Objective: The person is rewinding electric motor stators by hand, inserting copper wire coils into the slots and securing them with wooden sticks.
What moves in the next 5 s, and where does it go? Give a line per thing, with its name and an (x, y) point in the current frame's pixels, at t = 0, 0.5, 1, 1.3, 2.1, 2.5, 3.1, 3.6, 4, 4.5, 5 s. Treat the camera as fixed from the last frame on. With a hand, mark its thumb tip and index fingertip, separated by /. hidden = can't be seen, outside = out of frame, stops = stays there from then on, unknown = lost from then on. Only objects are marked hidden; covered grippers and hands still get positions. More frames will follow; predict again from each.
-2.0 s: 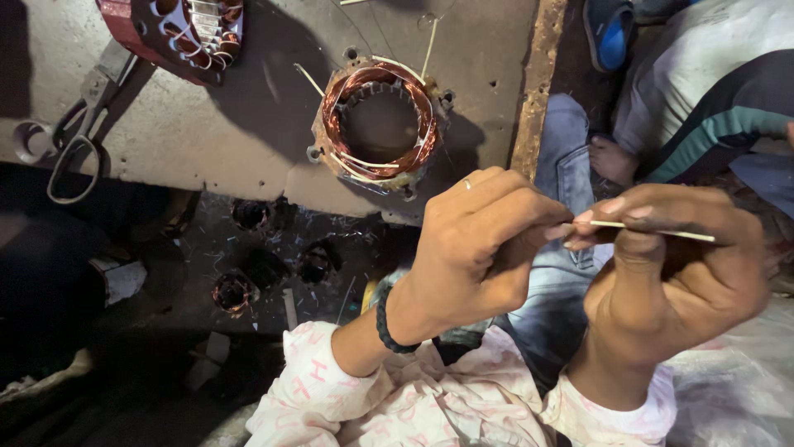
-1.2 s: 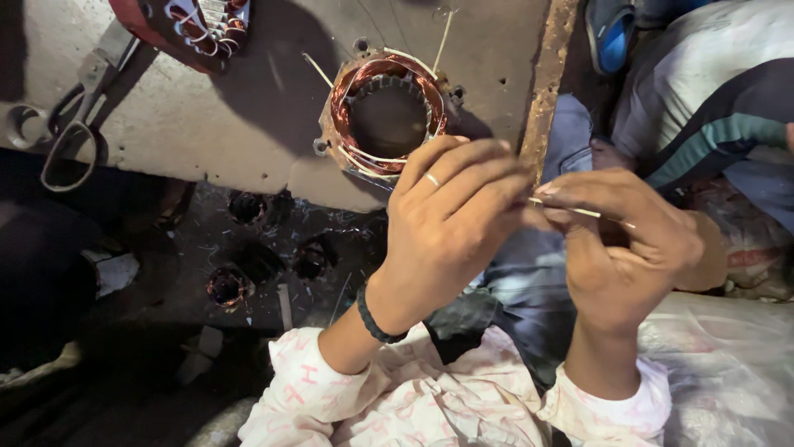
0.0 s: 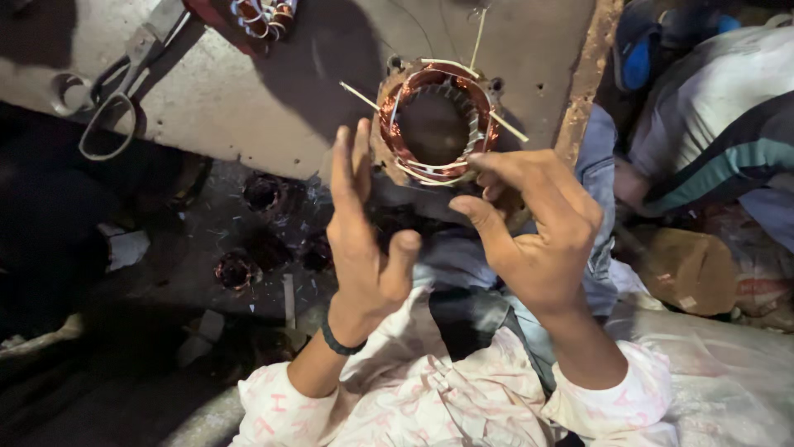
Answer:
thin white stick-like sleeve: (509, 127) (509, 127) (510, 155) (511, 170) (505, 170) (508, 167) (505, 166) (505, 164) (504, 162) (496, 164) hidden
left hand: (415, 232)/(337, 137) (456, 220)/(485, 125) (480, 197)/(507, 151) (472, 201)/(502, 158) (470, 199)/(506, 159) (481, 200)/(509, 155) (498, 177)/(509, 151) (487, 195)/(507, 159) (496, 186)/(512, 162) (487, 190)/(504, 171) (486, 193)/(505, 175)
right hand: (451, 194)/(479, 155) (500, 169)/(509, 168) (517, 176)/(522, 176) (527, 185)/(525, 175) (511, 190)/(532, 176) (524, 190)/(536, 184) (520, 184)/(531, 187) (522, 184)/(530, 195) (522, 179)/(525, 189) (524, 201)/(533, 194) (532, 193)/(539, 184)

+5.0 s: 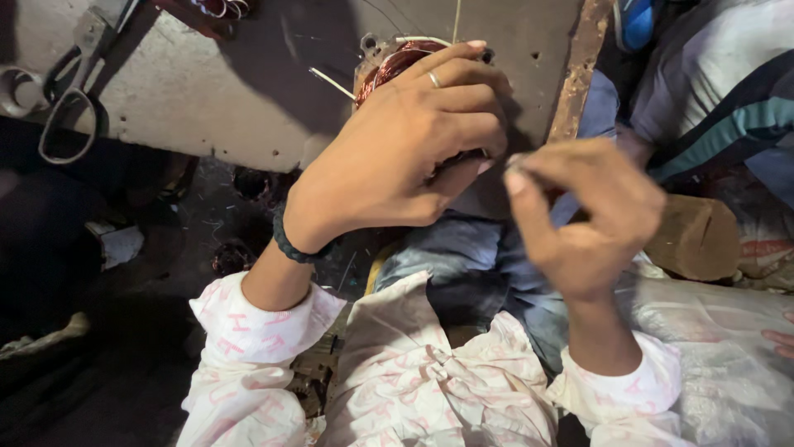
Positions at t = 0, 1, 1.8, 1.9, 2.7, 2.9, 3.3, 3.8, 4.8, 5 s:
left hand: (473, 175)/(493, 155) (467, 181)/(493, 161) (473, 179)/(494, 161) (475, 180)/(492, 163) (471, 180)/(479, 167) (471, 177)/(475, 165) (468, 175)/(476, 165) (465, 177)/(479, 162) (418, 163)/(440, 126) (383, 188)/(373, 151)
right hand: (524, 173)/(530, 164) (530, 156)/(537, 146) (531, 164)/(538, 156) (526, 159)/(533, 153) (515, 183)/(523, 173) (508, 189)/(515, 183) (500, 190)/(513, 181) (525, 170)/(526, 158) (494, 156)/(492, 165) (498, 149)/(494, 181)

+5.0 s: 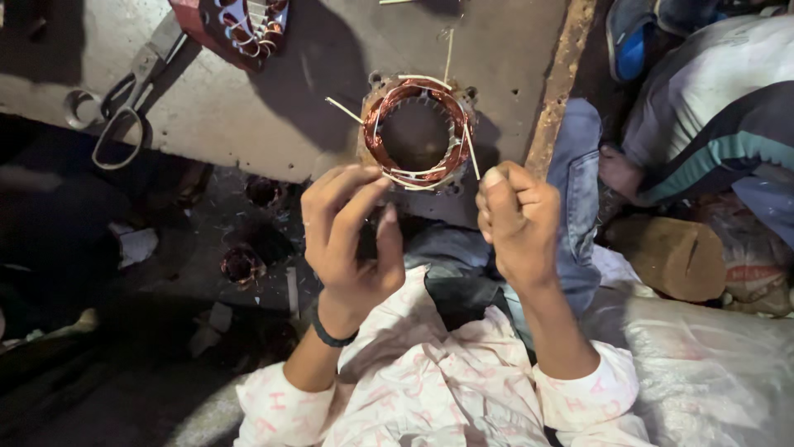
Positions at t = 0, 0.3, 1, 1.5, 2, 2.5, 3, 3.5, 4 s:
small copper-wound motor stator: (417, 132) (417, 132) (407, 119) (401, 115) (397, 120) (395, 124) (394, 123) (405, 120) (406, 124)
thin white stick-like sleeve: (473, 151) (464, 152) (458, 143) (451, 143) (434, 154) (417, 164) (428, 159) (434, 158) (429, 167)
left hand: (388, 209)/(381, 178) (412, 240)/(343, 188) (457, 203)/(422, 169) (455, 189)/(425, 153) (438, 183)/(432, 168) (410, 184)/(396, 152) (401, 180)/(394, 155) (398, 183)/(403, 165) (400, 178)/(409, 165)
right hand: (490, 175)/(487, 204) (492, 182)/(481, 179) (478, 176)/(453, 159) (473, 167)/(449, 153) (463, 169)/(448, 147) (437, 173)/(430, 158) (449, 149)/(444, 124) (474, 165)/(449, 144) (488, 168)/(444, 149)

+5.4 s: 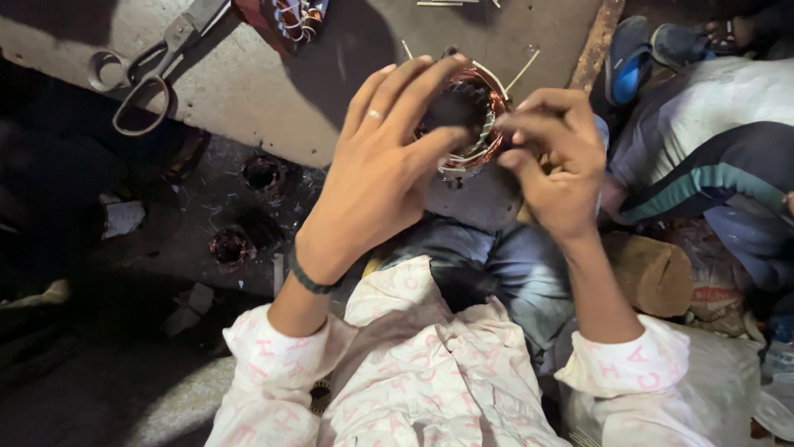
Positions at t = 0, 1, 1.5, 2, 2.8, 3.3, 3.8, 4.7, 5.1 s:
small copper-wound motor stator: (457, 117) (440, 128) (434, 123) (437, 115) stops
thin white stick-like sleeve: hidden hidden hidden hidden (742, 247) (713, 243) (637, 218) (505, 230) (460, 165)
left hand: (428, 166)/(456, 137) (462, 203)/(363, 90) (457, 184)/(439, 143) (460, 183)/(461, 169) (607, 231)/(622, 217) (601, 236)/(619, 221) (552, 218)/(551, 186) (574, 316)/(589, 286) (444, 323)/(434, 302)
right hand: (498, 154)/(505, 122) (540, 49)/(539, 31) (458, 7)/outside unknown

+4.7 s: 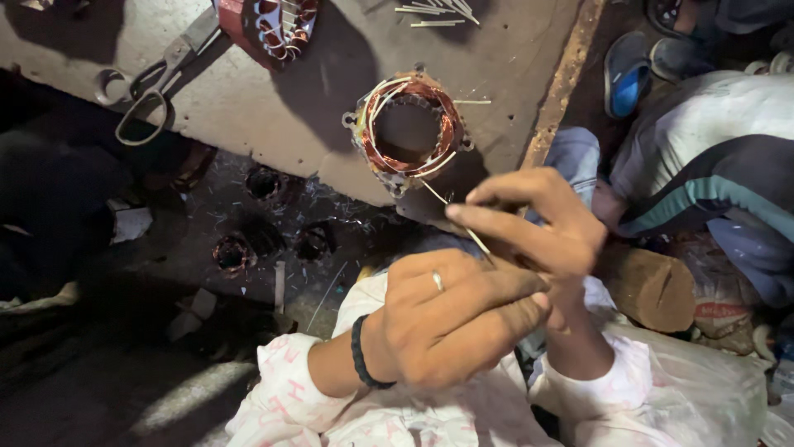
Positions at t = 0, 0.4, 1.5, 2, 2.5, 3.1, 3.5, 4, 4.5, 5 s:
thin white stick-like sleeve: (476, 240) (439, 177) (450, 162) hidden hidden hidden hidden hidden hidden hidden
left hand: (533, 321)/(542, 292) (419, 330)/(407, 310) (419, 213)/(418, 184) (465, 180)/(479, 159) (466, 182)/(481, 170) (471, 186)/(474, 168) (460, 188)/(473, 168) (461, 195)/(482, 169) stops
right hand: (466, 240)/(459, 202) (459, 170)/(470, 149) (530, 117)/(531, 115) (539, 145)/(526, 158) (502, 182)/(510, 163) (505, 175)/(508, 167) (497, 190)/(502, 183) stops

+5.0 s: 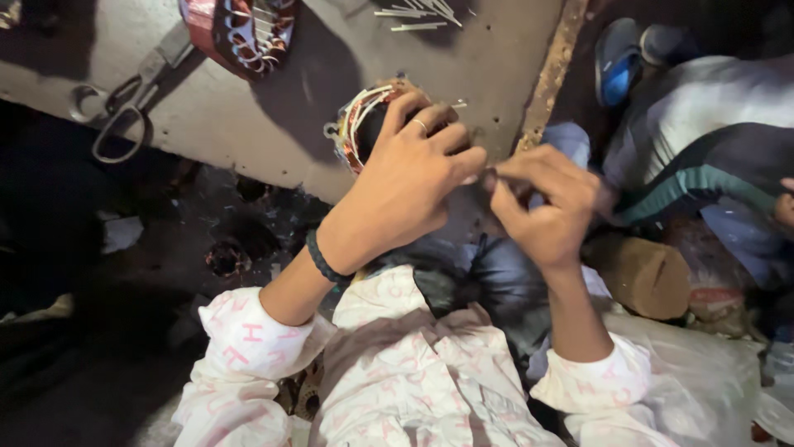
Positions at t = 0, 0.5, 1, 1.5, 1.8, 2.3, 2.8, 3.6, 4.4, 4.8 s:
left hand: (447, 194)/(466, 168) (448, 191)/(464, 168) (451, 197)/(465, 176) (448, 193)/(466, 179) (451, 194)/(454, 183) (451, 196)/(453, 184) (448, 196)/(457, 182) (446, 188)/(453, 177) (450, 189)/(465, 167) (403, 183)/(415, 131)
right hand: (485, 187)/(488, 178) (486, 193)/(490, 186) (498, 186)/(499, 182) (488, 190)/(494, 184) (493, 188)/(493, 179) (489, 189)/(485, 177) (593, 160)/(606, 153) (482, 181)/(485, 174) (595, 159)/(568, 158) (471, 170)/(468, 181)

